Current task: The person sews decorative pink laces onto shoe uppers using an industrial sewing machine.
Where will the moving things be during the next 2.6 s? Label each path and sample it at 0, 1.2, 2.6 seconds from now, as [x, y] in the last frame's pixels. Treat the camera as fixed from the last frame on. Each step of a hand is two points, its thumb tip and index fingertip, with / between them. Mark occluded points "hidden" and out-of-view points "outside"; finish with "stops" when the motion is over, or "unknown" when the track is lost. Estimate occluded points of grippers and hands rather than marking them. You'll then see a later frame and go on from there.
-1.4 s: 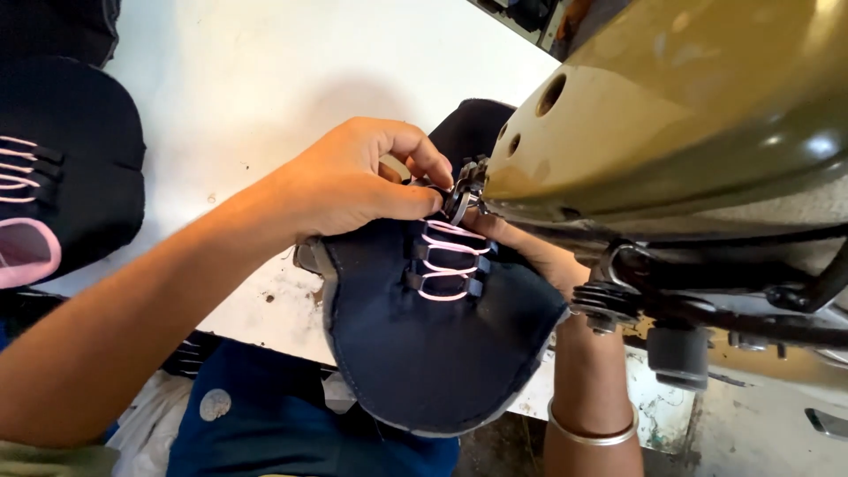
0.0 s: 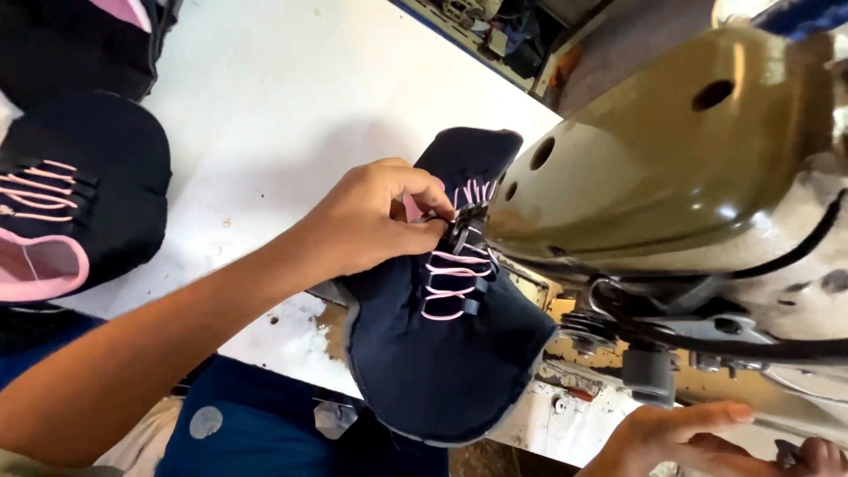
left hand: [439, 235]/[446, 217] [427, 235]/[428, 223] [451, 185]/[435, 149]
right hand: [747, 420]/[806, 431] [708, 428]/[741, 441] unknown

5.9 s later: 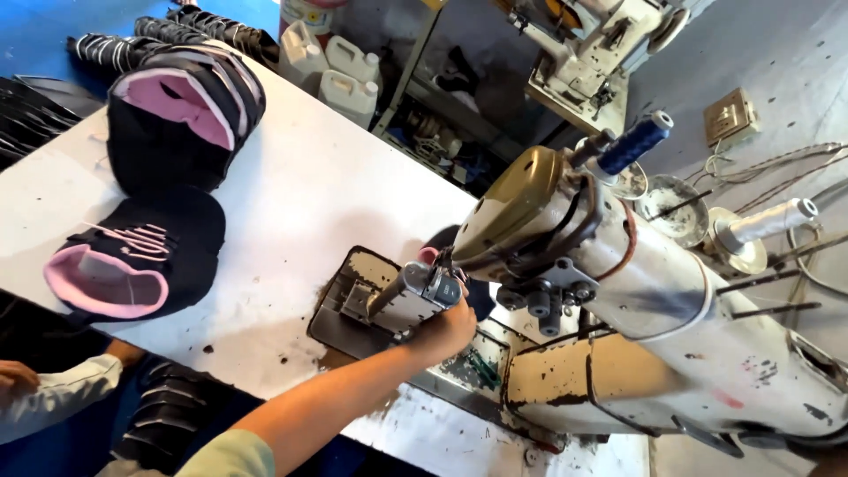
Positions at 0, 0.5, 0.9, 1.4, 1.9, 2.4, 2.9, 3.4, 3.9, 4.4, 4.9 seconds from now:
navy shoe upper with pink laces: [139, 254] [139, 254] [229, 301] [343, 390] [351, 385] [347, 438] [346, 451] [357, 459] outside [342, 462] [338, 472]
left hand: [473, 308]/[466, 294] [260, 338]/[230, 299] [251, 390]/[260, 365] outside/[358, 457] [320, 430]/[301, 406] [328, 476]/[330, 436] outside/[331, 423] outside/[334, 429] [324, 465]/[326, 418] [326, 472]/[342, 433] [326, 471]/[344, 447]

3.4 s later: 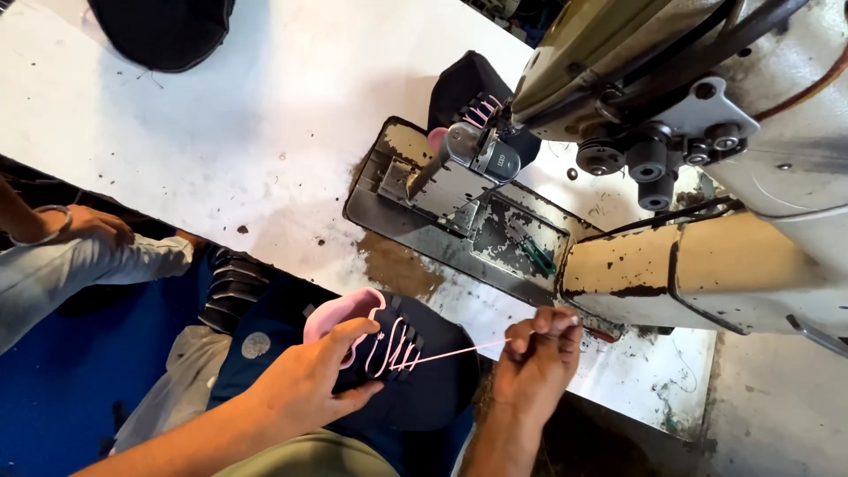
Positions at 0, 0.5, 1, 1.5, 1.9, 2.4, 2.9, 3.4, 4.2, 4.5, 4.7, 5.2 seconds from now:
navy shoe upper with pink laces: [395, 355] [383, 372] [380, 354] [376, 361] [372, 368] [376, 364] [362, 401] [359, 403] [360, 417] [394, 388] [440, 316] [496, 201]
left hand: [375, 394]/[369, 327] [362, 360]/[361, 317] [364, 367]/[378, 331] [364, 365]/[381, 344] [364, 359]/[368, 351] [369, 382]/[368, 342] [365, 369]/[381, 340] [370, 372]/[372, 337] [368, 382]/[371, 348] [387, 352]/[386, 321] [434, 274]/[425, 243] [485, 153]/[486, 132]
right hand: [564, 316]/[556, 316] [415, 341]/[411, 338] [395, 356]/[395, 345] [389, 359]/[402, 351] [383, 363]/[402, 354] [447, 330]/[444, 326] [392, 370]/[394, 357] [383, 376]/[388, 362] [388, 386]/[388, 373] [421, 347]/[428, 345] [462, 281]/[472, 282] [513, 146]/[533, 144]

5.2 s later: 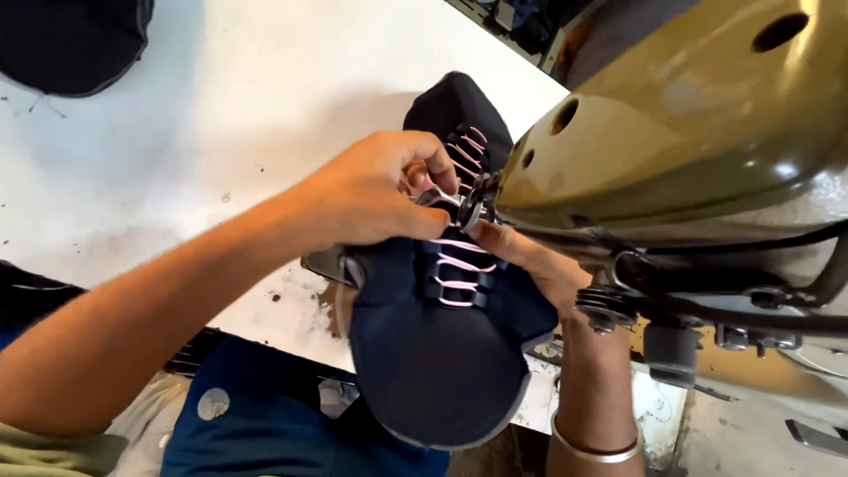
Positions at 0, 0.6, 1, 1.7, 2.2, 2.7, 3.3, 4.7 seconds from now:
navy shoe upper with pink laces: [460, 135] [460, 135] [460, 135] [460, 135] [460, 135] [460, 135] [460, 135] [464, 107]
navy shoe upper with pink laces: [447, 318] [433, 310] [427, 315] [436, 312] [438, 311] [434, 317] [426, 304] [382, 302]
left hand: [440, 230]/[444, 196] [437, 216]/[444, 196] [439, 219]/[446, 201] [437, 219]/[444, 202] [435, 220]/[440, 204] [431, 220]/[435, 205] [423, 210]/[431, 198] [474, 141]/[475, 107]
right hand: [478, 223]/[506, 212] [488, 237]/[508, 204] [488, 276]/[488, 230] [767, 420]/[786, 406] [669, 380]/[732, 409] [699, 390]/[757, 427] [726, 397]/[772, 426] [507, 277]/[513, 263]

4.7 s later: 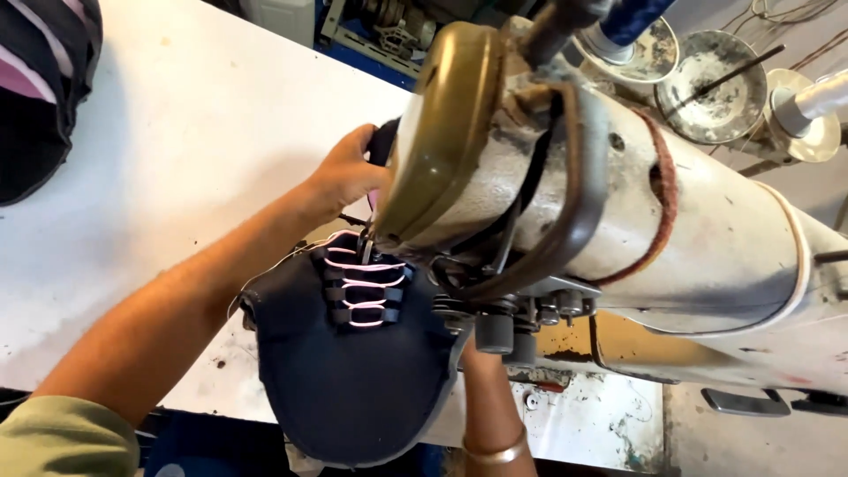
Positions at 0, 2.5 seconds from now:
navy shoe upper with pink laces: [384, 152] [358, 221]
left hand: [398, 179]/[395, 150] [477, 344]/[464, 304]
right hand: [469, 295]/[473, 280] outside

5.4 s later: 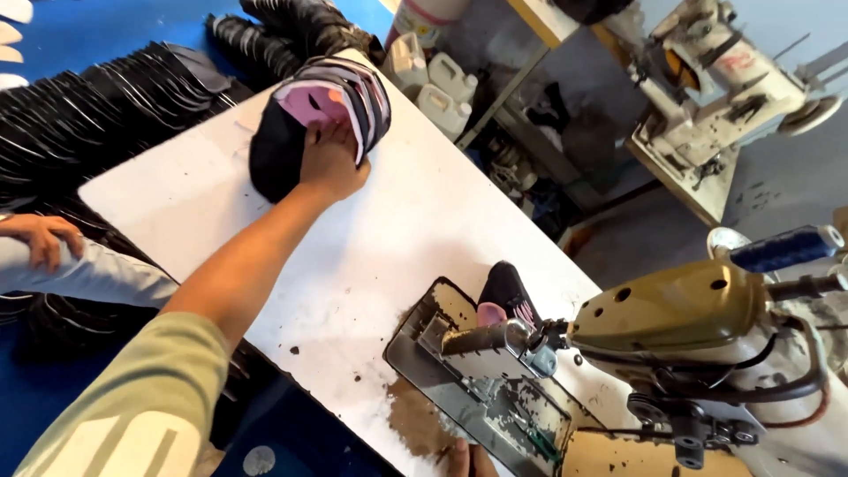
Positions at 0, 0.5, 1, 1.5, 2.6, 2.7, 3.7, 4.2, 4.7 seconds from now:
navy shoe upper with pink laces: [298, 139] [270, 216] [396, 448] outside outside outside outside outside outside
left hand: [366, 166]/[353, 132] [333, 263]/[324, 259] [330, 449]/[308, 400] outside/[389, 450] outside outside outside outside outside
right hand: [464, 446]/[463, 436] [459, 453]/[451, 457] outside/[452, 450] outside outside outside outside outside outside

